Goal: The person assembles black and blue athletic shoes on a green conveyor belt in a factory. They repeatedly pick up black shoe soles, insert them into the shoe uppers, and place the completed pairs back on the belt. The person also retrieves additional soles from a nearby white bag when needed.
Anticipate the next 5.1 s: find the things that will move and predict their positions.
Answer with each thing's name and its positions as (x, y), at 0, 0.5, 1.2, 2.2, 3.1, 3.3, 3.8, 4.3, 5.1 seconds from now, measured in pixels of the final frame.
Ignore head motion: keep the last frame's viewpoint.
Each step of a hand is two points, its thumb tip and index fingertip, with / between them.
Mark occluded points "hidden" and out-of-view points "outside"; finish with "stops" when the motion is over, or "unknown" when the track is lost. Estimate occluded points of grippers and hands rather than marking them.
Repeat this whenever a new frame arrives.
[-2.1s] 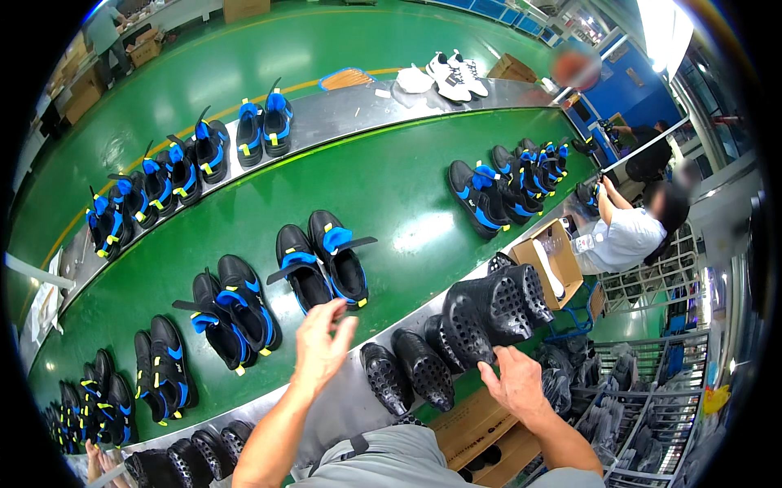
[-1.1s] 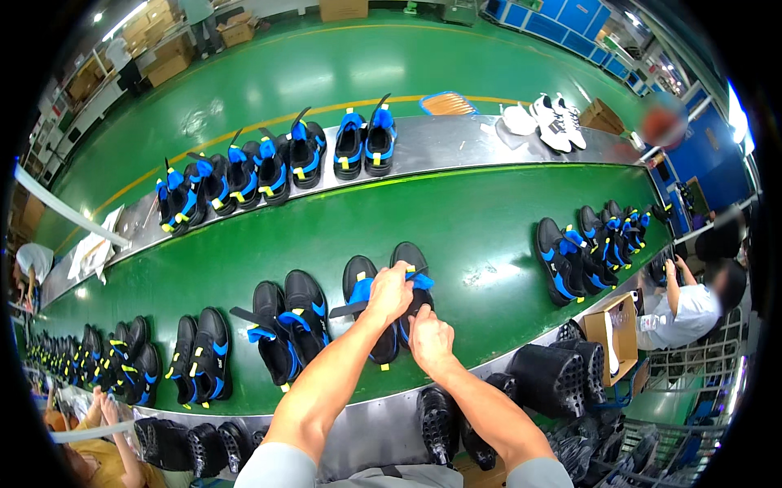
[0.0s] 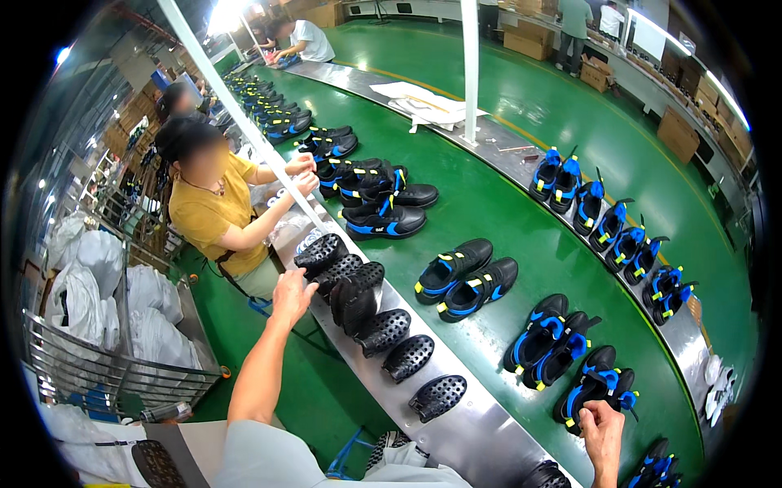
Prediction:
black perforated shoe insert: (319, 251) (323, 242) (558, 418) hidden hidden hidden hidden hidden hidden
black and blue athletic shoe: (586, 384) (586, 384) (586, 384) (573, 375) (572, 376) (568, 378) (567, 376) (555, 374) (550, 373)
left hand: (315, 285)/(306, 272) (315, 277)/(303, 259) (574, 394)/(578, 383) (575, 369)/(579, 366) (560, 380)/(572, 367) (557, 374)/(564, 360) (553, 379)/(561, 376) (555, 394)/(556, 390) (524, 393)/(526, 368)
right hand: (584, 414)/(586, 411) (561, 401)/(565, 393) (552, 440)/(557, 453) (559, 391)/(562, 395) (581, 395)/(594, 375) (571, 390)/(572, 380) (579, 396)/(582, 386) (577, 389)/(572, 389) (569, 387)/(566, 386)

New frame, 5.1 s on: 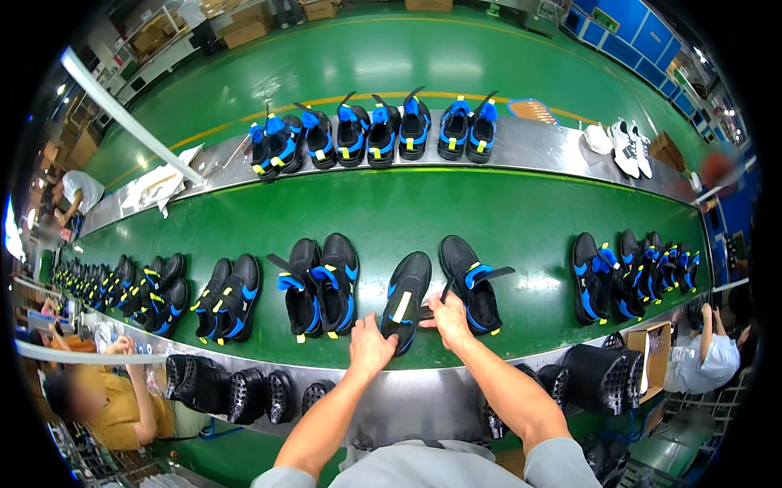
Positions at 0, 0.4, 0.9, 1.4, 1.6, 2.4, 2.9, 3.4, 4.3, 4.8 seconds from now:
black and blue athletic shoe: (404, 301) (395, 330) (373, 371) (360, 386) (358, 387) (333, 306) stops
black and blue athletic shoe: (470, 283) (470, 283) (470, 283) (470, 283) (470, 283) (434, 290) (430, 298) (425, 304) (417, 311) (416, 305)
left hand: (393, 341)/(376, 319) (378, 351)/(387, 324) (360, 354)/(391, 332) (361, 363)/(391, 345) (358, 362)/(385, 344) (423, 303)/(411, 285) (415, 299)/(407, 303) (417, 331)/(408, 318) (412, 361)/(409, 350) (414, 339)/(415, 329)
right hand: (429, 300)/(427, 300) (420, 324)/(421, 317) (406, 357)/(415, 356) (390, 365)/(404, 368) (383, 369)/(401, 367) (445, 302)/(435, 289) (434, 318)/(423, 306) (434, 325)/(425, 303) (430, 323)/(418, 311) (423, 333)/(434, 334)

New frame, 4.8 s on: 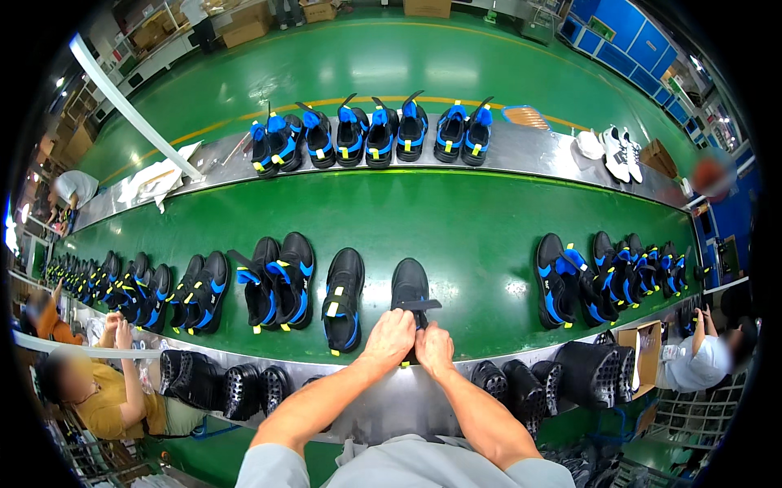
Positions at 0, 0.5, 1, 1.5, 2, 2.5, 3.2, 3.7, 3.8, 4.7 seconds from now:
black and blue athletic shoe: (411, 301) (393, 303) (389, 305) (380, 298) (361, 300) stops
black and blue athletic shoe: (263, 149) (263, 149) (263, 149) (263, 149) (261, 146) (255, 162) (421, 275) (410, 298) (407, 299) (387, 271)
black and blue athletic shoe: (287, 143) (287, 143) (287, 143) (287, 143) (287, 144) (292, 159) (458, 285) (447, 288) stops
left hand: (408, 335)/(409, 325) (407, 351)/(401, 342) (387, 342)/(383, 336) (387, 329)/(377, 330) (282, 175)/(276, 153) (288, 199)/(275, 183) (454, 308)/(449, 280) (433, 282)/(428, 281) (429, 281)/(427, 280) (455, 358)/(460, 351)
right hand: (416, 330)/(427, 331) (431, 304)/(431, 315) (400, 315)/(408, 327) (413, 328)/(420, 322) (471, 328)/(473, 323) (484, 324)/(487, 318) (462, 297)/(478, 269) (448, 273)/(450, 264) (445, 273)/(448, 265) (477, 432)/(499, 432)

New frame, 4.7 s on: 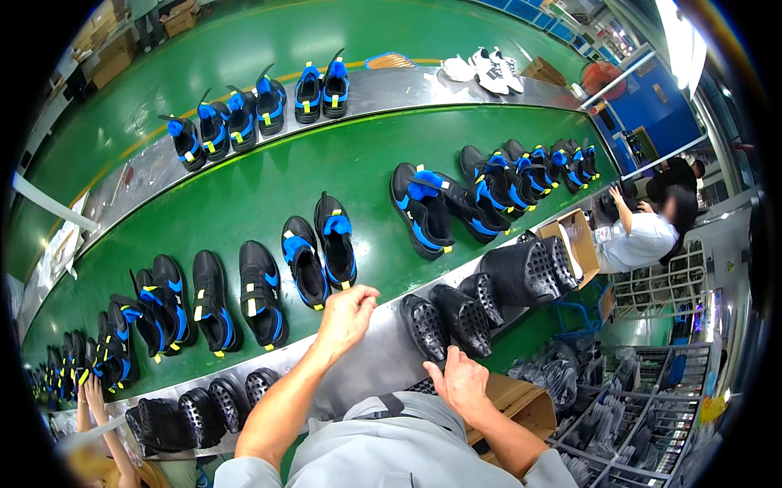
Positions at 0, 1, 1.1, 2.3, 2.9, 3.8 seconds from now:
black and blue athletic shoe: (304, 262) (304, 262) (304, 262) (304, 262) (297, 270) (287, 282)
black and blue athletic shoe: (336, 242) (330, 236) (325, 237) (337, 240) (358, 226) (358, 226)
black perforated shoe insert: (424, 328) (350, 275) (345, 275) hidden hidden hidden
left hand: (371, 300)/(374, 293) (327, 230)/(315, 212) (324, 231)/(315, 219) (332, 259)/(309, 240) (340, 307)/(329, 310) (299, 385)/(277, 385)
right hand: (429, 366)/(451, 359) (350, 270)/(370, 289) (349, 270)/(369, 287) (351, 248)/(363, 238) (309, 280)/(305, 276) (309, 244)/(314, 229)

